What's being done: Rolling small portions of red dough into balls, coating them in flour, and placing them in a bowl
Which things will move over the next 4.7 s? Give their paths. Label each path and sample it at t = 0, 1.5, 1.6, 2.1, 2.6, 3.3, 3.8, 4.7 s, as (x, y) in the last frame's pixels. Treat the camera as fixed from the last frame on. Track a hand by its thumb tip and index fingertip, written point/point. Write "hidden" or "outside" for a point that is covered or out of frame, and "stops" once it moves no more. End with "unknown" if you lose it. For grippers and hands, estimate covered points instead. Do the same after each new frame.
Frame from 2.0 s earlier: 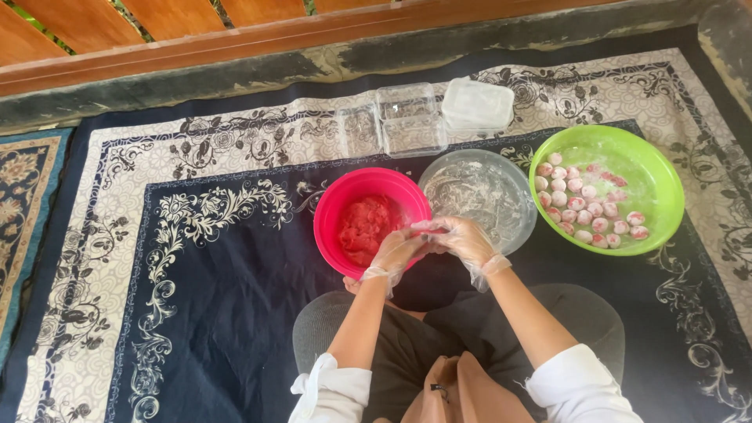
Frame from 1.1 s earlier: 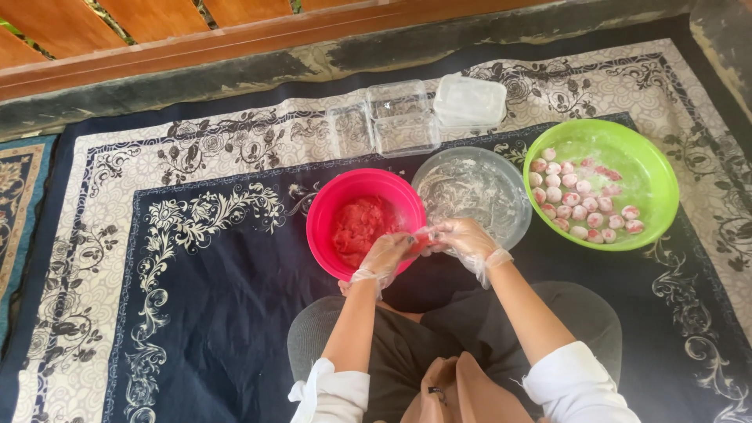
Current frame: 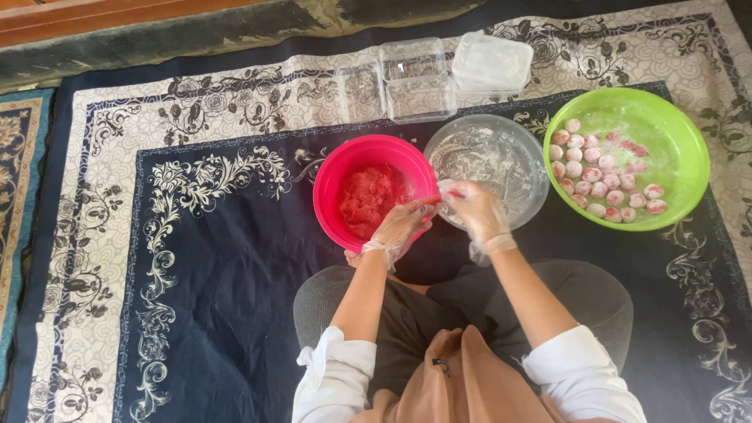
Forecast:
right hand: (441, 202)/(444, 190) (446, 209)/(443, 202) (450, 208)/(447, 202) (440, 209)/(439, 205) (435, 218)/(437, 206) (457, 208)/(455, 201) (427, 200)/(434, 191) (422, 209)/(421, 195)

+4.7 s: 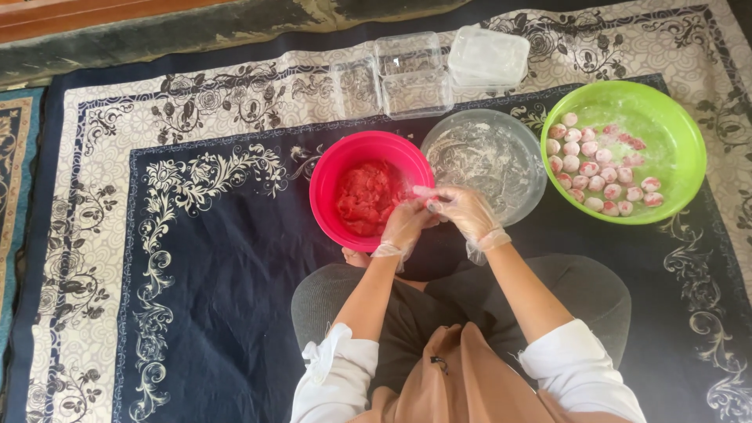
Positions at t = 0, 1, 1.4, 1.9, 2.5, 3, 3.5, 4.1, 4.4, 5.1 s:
small portion of red dough: (432, 202) (437, 211) (439, 199) (426, 195) (426, 200) (436, 206) (439, 202) (439, 198) (435, 198) (421, 219)
left hand: (442, 203)/(442, 198) (433, 213)/(433, 207) (432, 203)/(436, 195) (429, 188)/(444, 186) (421, 189)/(430, 202) (432, 200)/(444, 208) (437, 198)/(437, 195) (440, 193)/(446, 197) (396, 178)/(436, 184) (425, 191)/(428, 183)
right hand: (419, 206)/(418, 192) (444, 209)/(444, 200) (446, 201)/(446, 192) (433, 209)/(431, 185) (432, 192)/(430, 169) (424, 218)/(421, 196) (426, 210)/(423, 187) (431, 202)/(425, 191) (426, 204)/(424, 187) (434, 201)/(418, 195)

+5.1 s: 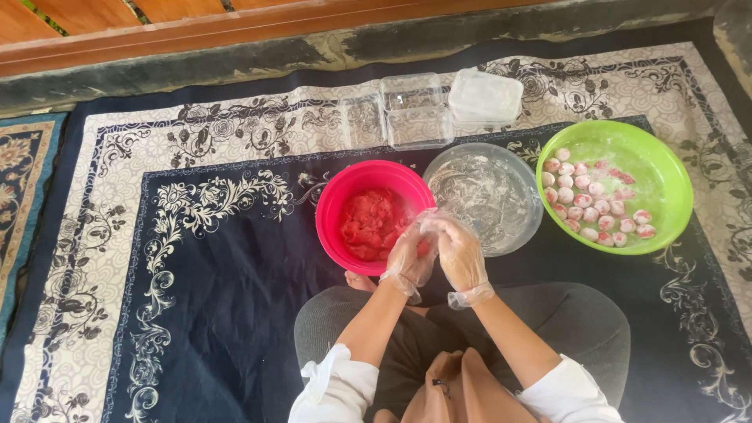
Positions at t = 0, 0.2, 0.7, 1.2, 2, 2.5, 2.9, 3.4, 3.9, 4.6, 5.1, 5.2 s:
left hand: (427, 220)/(429, 212) (431, 223)/(430, 210) (387, 250)/(400, 209) (386, 216)/(428, 201) (393, 211)/(438, 204) (420, 212)/(448, 176) (433, 202)/(434, 175) (370, 216)/(425, 197) (366, 221)/(418, 198) (376, 237)/(394, 187) (372, 260)/(403, 212) (372, 262)/(393, 211)
right hand: (436, 229)/(420, 224) (417, 229)/(406, 215) (403, 234)/(404, 195) (405, 240)/(411, 203) (415, 232)/(424, 195) (382, 260)/(395, 209) (380, 242)/(394, 189) (390, 261)/(409, 195) (393, 217)/(414, 171) (394, 224)/(418, 171) (391, 251)/(418, 189) (384, 261)/(404, 195)

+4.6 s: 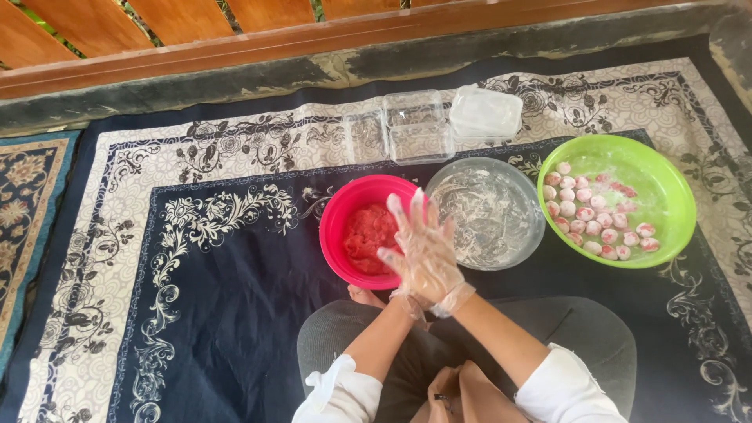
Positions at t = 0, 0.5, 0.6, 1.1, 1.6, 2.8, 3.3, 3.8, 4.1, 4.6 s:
left hand: (377, 254)/(394, 205) (373, 277)/(403, 229) (373, 280)/(393, 228) (371, 251)/(392, 204) (367, 285)/(390, 232) (382, 243)/(405, 202) (374, 257)/(422, 219) (375, 255)/(424, 224) (375, 253)/(426, 224) (371, 246)/(425, 219)
right hand: (394, 241)/(417, 189) (392, 268)/(417, 207) (385, 278)/(404, 212) (397, 229)/(416, 181) (387, 272)/(404, 210) (380, 263)/(400, 207) (418, 255)/(441, 210) (375, 262)/(391, 205) (417, 219)/(440, 182) (386, 282)/(393, 226)

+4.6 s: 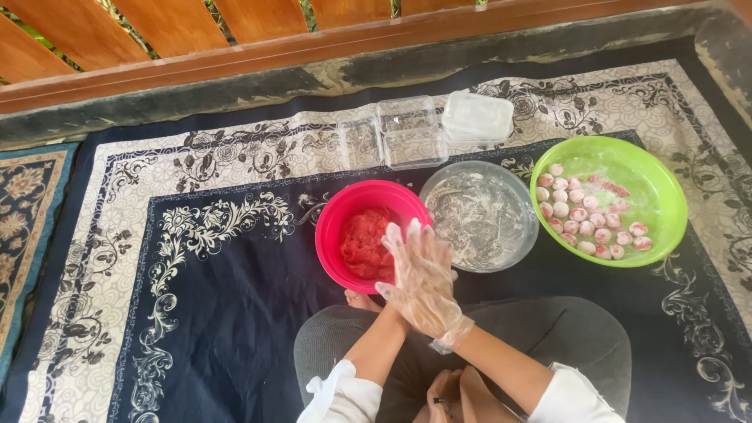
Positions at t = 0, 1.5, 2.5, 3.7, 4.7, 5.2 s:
small portion of red dough: hidden hidden (455, 240) (444, 237) (445, 254) (444, 248)
left hand: (367, 247)/(419, 220) (426, 256)/(415, 237) (412, 251)/(412, 226) (406, 252)/(411, 228) unknown
right hand: (381, 283)/(386, 227) (441, 252)/(436, 242) (453, 239)/(452, 231) (441, 236)/(440, 231) (441, 254)/(446, 255) (457, 240)/(444, 242)

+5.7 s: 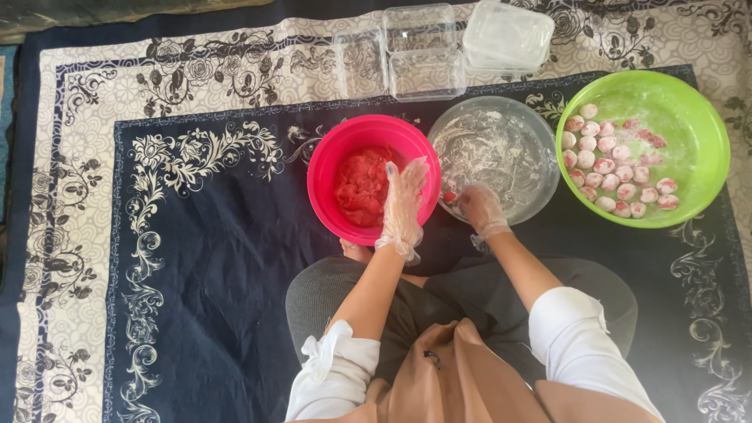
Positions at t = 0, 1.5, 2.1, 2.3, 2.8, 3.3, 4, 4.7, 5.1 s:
small portion of red dough: (450, 197) (455, 199) (461, 199) (470, 197) (464, 191) (469, 189) (465, 192) (451, 195) hidden
right hand: (457, 204)/(459, 199) (461, 195)/(463, 195) (464, 197)/(466, 197) (466, 191)/(464, 189) (457, 196)/(454, 189) (471, 187)/(464, 182) (458, 196)/(458, 184) (483, 181)/(470, 165) (449, 193)/(451, 191)

